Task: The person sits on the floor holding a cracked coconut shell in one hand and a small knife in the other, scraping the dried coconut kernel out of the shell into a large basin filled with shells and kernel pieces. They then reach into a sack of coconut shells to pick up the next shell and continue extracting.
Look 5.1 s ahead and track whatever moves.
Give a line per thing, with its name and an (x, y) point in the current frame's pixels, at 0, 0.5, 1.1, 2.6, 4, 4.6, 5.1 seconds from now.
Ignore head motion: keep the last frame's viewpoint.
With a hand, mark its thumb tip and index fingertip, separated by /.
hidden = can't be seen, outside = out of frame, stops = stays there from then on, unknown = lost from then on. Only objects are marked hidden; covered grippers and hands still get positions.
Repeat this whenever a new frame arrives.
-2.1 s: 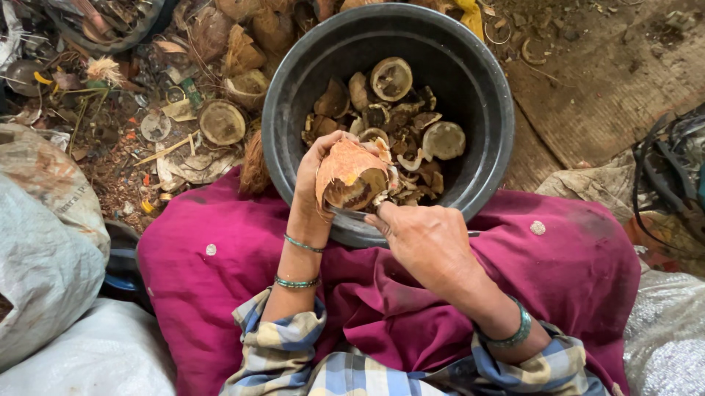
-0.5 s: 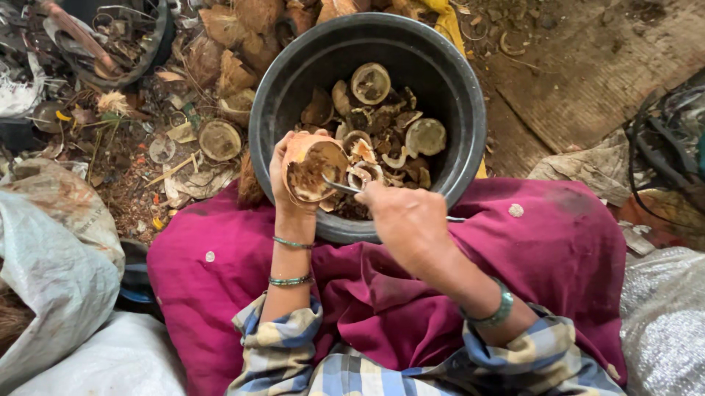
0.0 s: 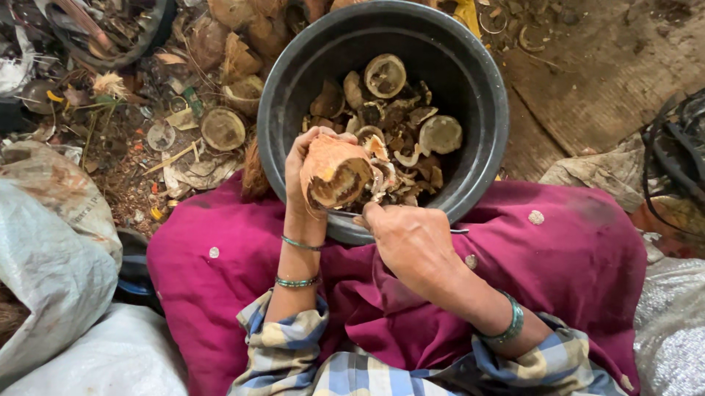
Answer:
cracked coconut shell half: (336, 174) (350, 177) (319, 153) (334, 156) (339, 167) (312, 161) (330, 169)
small metal knife: (352, 215) (361, 211) (350, 195) (362, 184) (350, 205) (353, 191) (350, 210)
left hand: (312, 131)/(331, 136) (336, 136)/(354, 146) (286, 126)/(316, 121) (293, 126)/(313, 123) (312, 125)/(334, 132) (278, 126)/(297, 126) (301, 129)/(320, 137)
right hand: (372, 223)/(377, 224) (383, 223)/(379, 217) (366, 204)/(377, 209) (376, 197)/(375, 200) (368, 221)/(368, 222) (378, 200)/(378, 202) (368, 218)/(375, 217)

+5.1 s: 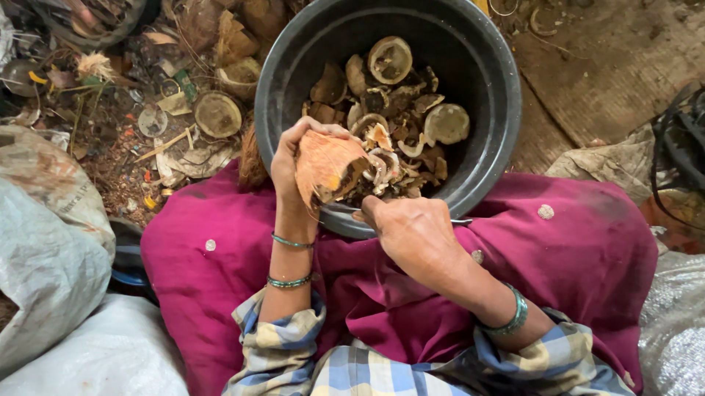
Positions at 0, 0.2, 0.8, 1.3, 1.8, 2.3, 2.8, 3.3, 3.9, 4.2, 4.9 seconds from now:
cracked coconut shell half: (331, 166) (353, 182) (313, 152) (328, 165) (348, 179) (320, 152) (334, 168) (338, 165) (328, 161) (337, 169) (330, 163)
small metal knife: (351, 209) (363, 221) (346, 200) (354, 204) (354, 211) (346, 200) (353, 208) (346, 206) (358, 191) (353, 208) (339, 205)
left hand: (301, 124)/(321, 133) (331, 135)/(347, 147) (275, 121)/(306, 119) (298, 122)/(318, 128) (332, 131)/(350, 145) (283, 118)/(317, 117) (311, 120)/(331, 131) (314, 121)/(344, 134) (301, 115)/(321, 119) (310, 120)/(330, 128) (302, 123)/(326, 130)
right hand: (369, 218)/(377, 217) (386, 222)/(387, 223) (368, 214)/(366, 215) (375, 212)/(376, 210) (377, 227)/(375, 226) (369, 215)/(368, 218) (378, 215)/(377, 212) (363, 222)/(364, 223) (376, 200)/(379, 202) (378, 215)/(375, 214) (356, 219)/(357, 216)

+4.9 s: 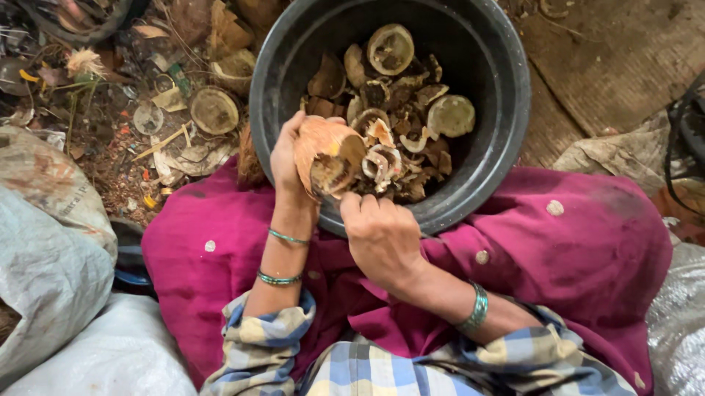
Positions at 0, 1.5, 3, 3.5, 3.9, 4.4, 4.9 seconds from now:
cracked coconut shell half: (328, 156) (340, 168) (340, 164) (346, 165) (350, 166) (339, 157) (328, 152)
small metal knife: (337, 200) (348, 207) (359, 202) (360, 205) (365, 203) (344, 200) (354, 190)
left hand: (298, 115)/(323, 122) (314, 120)/(336, 133) (315, 112)/(334, 127) (325, 114)/(348, 131) (332, 118)/(361, 135) (311, 109)/(341, 122) (294, 106)/(322, 110)
right hand: (355, 214)/(356, 211) (363, 222)/(365, 220) (376, 205)/(388, 205) (371, 209)/(386, 203) (382, 207)/(381, 206) (363, 216)/(365, 215) (379, 198)/(377, 198)

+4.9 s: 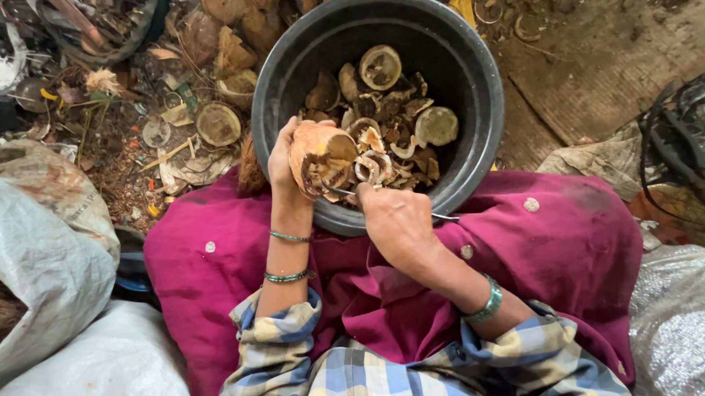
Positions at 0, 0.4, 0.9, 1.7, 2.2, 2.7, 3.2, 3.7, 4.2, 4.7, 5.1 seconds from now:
cracked coconut shell half: (323, 160) (347, 180) (321, 155) (334, 169) (320, 155) (313, 139) (319, 151) (316, 152) (319, 156) (334, 164) (337, 148)
small metal knife: (347, 192) (350, 211) (340, 196) (348, 206) (333, 192) (341, 169) (351, 163) (371, 162) (366, 166) (363, 161) (371, 147)
left hand: (292, 117)/(318, 120) (331, 131)/(355, 149) (286, 120)/(320, 123) (308, 120)/(334, 132) (284, 119)/(319, 125) (267, 123)/(297, 110) (276, 119)/(309, 115) (270, 119)/(300, 117) (279, 117)/(306, 115) (308, 116)/(343, 114) (295, 117)/(343, 101)
right hand: (370, 200)/(369, 200) (367, 224)/(367, 222) (356, 208)/(356, 208) (370, 213)/(366, 209) (347, 205)/(346, 203) (353, 187)/(350, 180) (379, 179)/(372, 170) (384, 172)/(391, 170) (382, 178)/(384, 171) (362, 169)/(371, 138) (371, 159)/(385, 124)

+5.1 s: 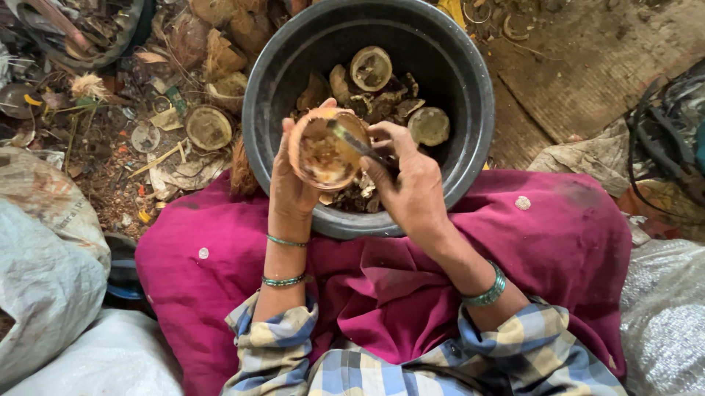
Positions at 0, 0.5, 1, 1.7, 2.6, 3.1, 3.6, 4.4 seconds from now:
cracked coconut shell half: (327, 148) (312, 159) (309, 164) (317, 169) (317, 175) (325, 187) (314, 165) (302, 171)
small metal knife: (361, 147) (338, 174) (345, 205) (330, 207) (336, 208) (331, 222) (328, 201) (346, 189)
left hand: (285, 118)/(332, 102) (281, 127)/(309, 117) (281, 127)/(300, 127) (302, 133)/(315, 133) (298, 134)/(315, 137) (316, 145)/(330, 152) (287, 134)/(302, 131) (281, 135)/(296, 131)
right hand: (362, 160)/(375, 124) (360, 186)/(350, 169) (369, 213)/(363, 211) (351, 220)/(348, 216) (343, 214)/(366, 219) (352, 235)/(356, 233) (352, 212)/(351, 211) (360, 195)/(375, 199)

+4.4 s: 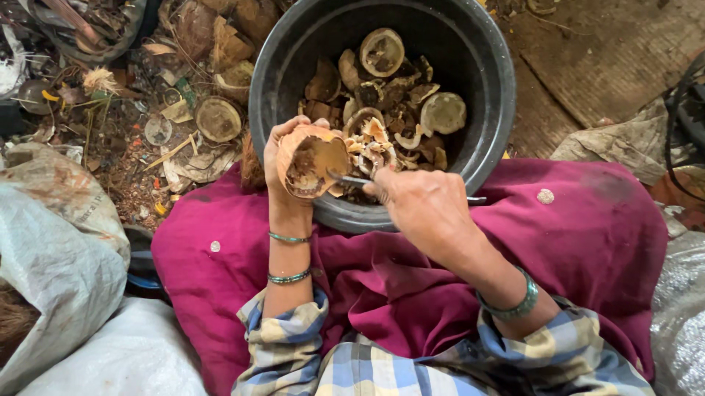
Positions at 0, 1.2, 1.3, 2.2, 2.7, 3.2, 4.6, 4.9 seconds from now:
cracked coconut shell half: (312, 162) (314, 146) (307, 150) (328, 168) (310, 148) (306, 172) (300, 150) (300, 151)
small metal knife: (356, 180) (348, 178) (355, 174) (336, 205) (338, 190) (326, 213) (326, 184) (326, 184)
left hand: (289, 126)/(305, 121) (282, 119)/(298, 113) (278, 119)/(292, 111) (306, 128)/(321, 132) (275, 123)/(294, 118) (283, 129)/(298, 137) (260, 132)/(281, 122) (257, 132)/(280, 123)
right hand: (371, 187)/(387, 191) (366, 185)/(372, 190) (373, 186)/(377, 188) (357, 222)/(358, 216) (364, 201)/(364, 202) (349, 221)/(354, 221) (335, 191)/(340, 188) (329, 190)/(343, 196)

